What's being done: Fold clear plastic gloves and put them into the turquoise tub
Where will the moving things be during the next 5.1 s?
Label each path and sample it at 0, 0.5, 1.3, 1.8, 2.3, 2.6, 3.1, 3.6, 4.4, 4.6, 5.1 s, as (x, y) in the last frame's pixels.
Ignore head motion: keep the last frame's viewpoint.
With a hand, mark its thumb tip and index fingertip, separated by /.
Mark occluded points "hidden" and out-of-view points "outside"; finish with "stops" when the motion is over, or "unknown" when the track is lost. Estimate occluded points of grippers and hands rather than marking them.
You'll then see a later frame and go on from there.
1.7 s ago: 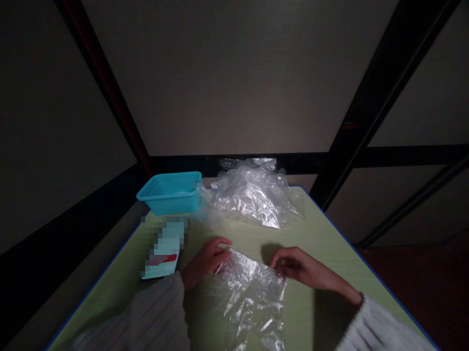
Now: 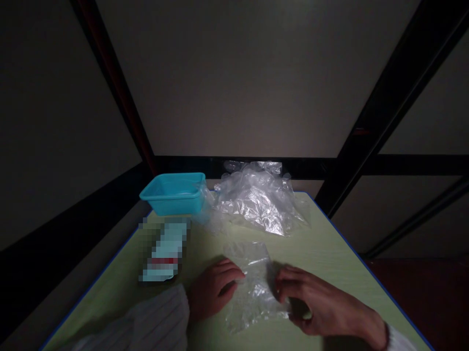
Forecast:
clear plastic glove: (253, 286) (251, 284) (250, 268) (248, 258) stops
left hand: (234, 283)/(247, 283) (231, 283)/(246, 280) (221, 270)/(234, 267) (218, 264)/(224, 250) (225, 266)/(223, 243) (223, 264)/(223, 240) (223, 263)/(223, 241) (223, 262)/(224, 242) stops
right hand: (298, 316)/(281, 312) (289, 305)/(271, 304) (276, 272)/(281, 286) (269, 247)/(269, 254) (272, 251)/(268, 236) (272, 251)/(268, 237) (276, 248)/(269, 238) (262, 267)/(255, 243) (274, 253)/(270, 240) (275, 256)/(270, 241) (277, 263)/(268, 249)

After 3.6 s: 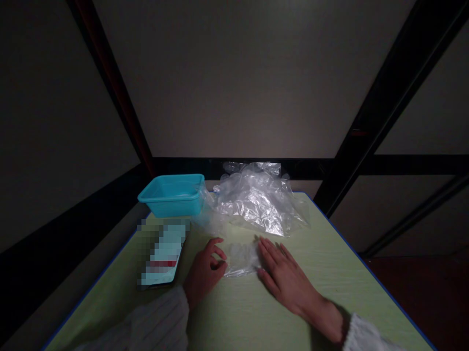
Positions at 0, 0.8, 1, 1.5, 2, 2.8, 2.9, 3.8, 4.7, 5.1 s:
left hand: (223, 265)/(224, 243) (223, 263)/(224, 245) (223, 264)/(224, 245) (223, 264)/(224, 246) (223, 263)/(224, 246) (262, 294)/(263, 258) (261, 296)/(260, 259) (238, 295)/(241, 255) (241, 299)/(251, 271) (241, 297)/(251, 273)
right hand: (262, 269)/(255, 244) (274, 254)/(270, 241) (275, 257)/(270, 242) (278, 264)/(268, 250) (254, 279)/(252, 248) (253, 282)/(251, 250) (254, 281)/(251, 250) (255, 287)/(253, 247) (279, 277)/(265, 276) (278, 274)/(267, 277)

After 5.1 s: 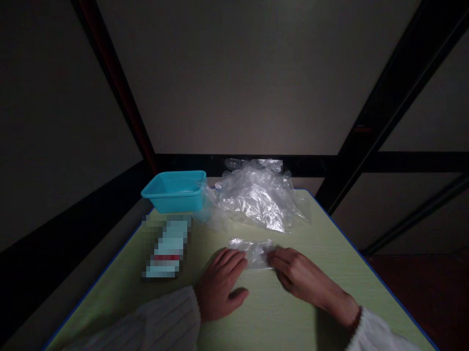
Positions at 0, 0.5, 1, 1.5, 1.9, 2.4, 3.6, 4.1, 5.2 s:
clear plastic glove: (252, 254) (252, 253) (252, 253) (253, 255) (265, 274) (269, 304) (254, 266) (254, 261) (255, 270)
left hand: (242, 290)/(253, 267) (240, 289)/(251, 265) (241, 285)/(249, 264) (239, 266)/(246, 269) (250, 280)/(247, 288) (255, 294)/(254, 285) (241, 258)/(241, 257) (241, 256)/(240, 259) (236, 256)/(239, 259)
right hand: (279, 269)/(268, 271) (276, 265)/(272, 272) (274, 265)/(271, 271) (274, 263)/(269, 270) (282, 257)/(278, 254) (266, 264)/(262, 248) (260, 257)/(269, 262) (262, 255)/(262, 255) (268, 250)/(260, 241)

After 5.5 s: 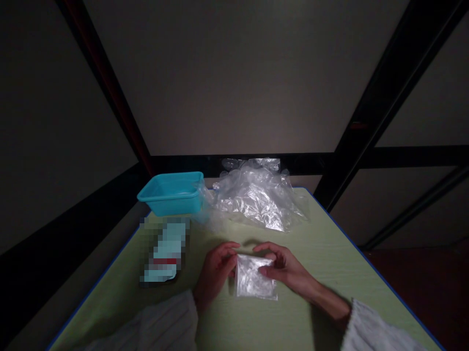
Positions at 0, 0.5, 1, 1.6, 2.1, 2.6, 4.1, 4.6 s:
clear plastic glove: (256, 277) (257, 261) (258, 261) (257, 276) (263, 290) (271, 299) (268, 304) (270, 310)
right hand: (257, 271)/(254, 252) (258, 257)/(261, 245) (259, 257)/(261, 244) (258, 258)/(266, 269) (258, 255)/(269, 270) (258, 263)/(266, 276) (254, 268)/(261, 283) (254, 272)/(252, 273)

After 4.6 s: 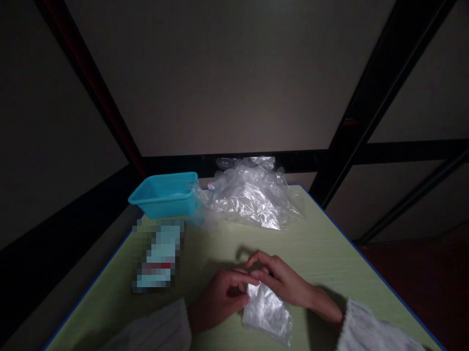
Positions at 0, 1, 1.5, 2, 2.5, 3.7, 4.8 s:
clear plastic glove: (267, 311) (251, 264) (252, 263) (252, 264) (251, 267) (251, 261) (239, 259)
left hand: (245, 300)/(256, 288) (238, 269)/(242, 250) (242, 267)/(240, 244) (242, 269)/(245, 253) (244, 276)/(245, 253) (248, 278)/(238, 244) unknown
right hand: (250, 273)/(248, 274) (253, 267)/(248, 252) (252, 267)/(246, 239) (253, 267)/(248, 234) (253, 277)/(244, 246) (253, 274)/(244, 240) (239, 261)/(234, 240)

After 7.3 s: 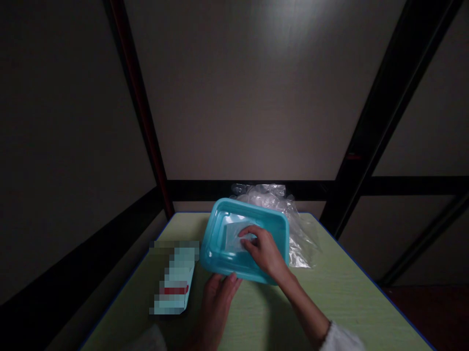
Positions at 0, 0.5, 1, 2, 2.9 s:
clear plastic glove: (240, 237) (241, 245) (234, 250) stops
turquoise plastic tub: (245, 241) (247, 243) (252, 252) stops
right hand: (244, 240)/(238, 238) (253, 254)/(243, 252) (246, 252)/(236, 248) (250, 272)/(234, 272) (252, 265)/(241, 265)

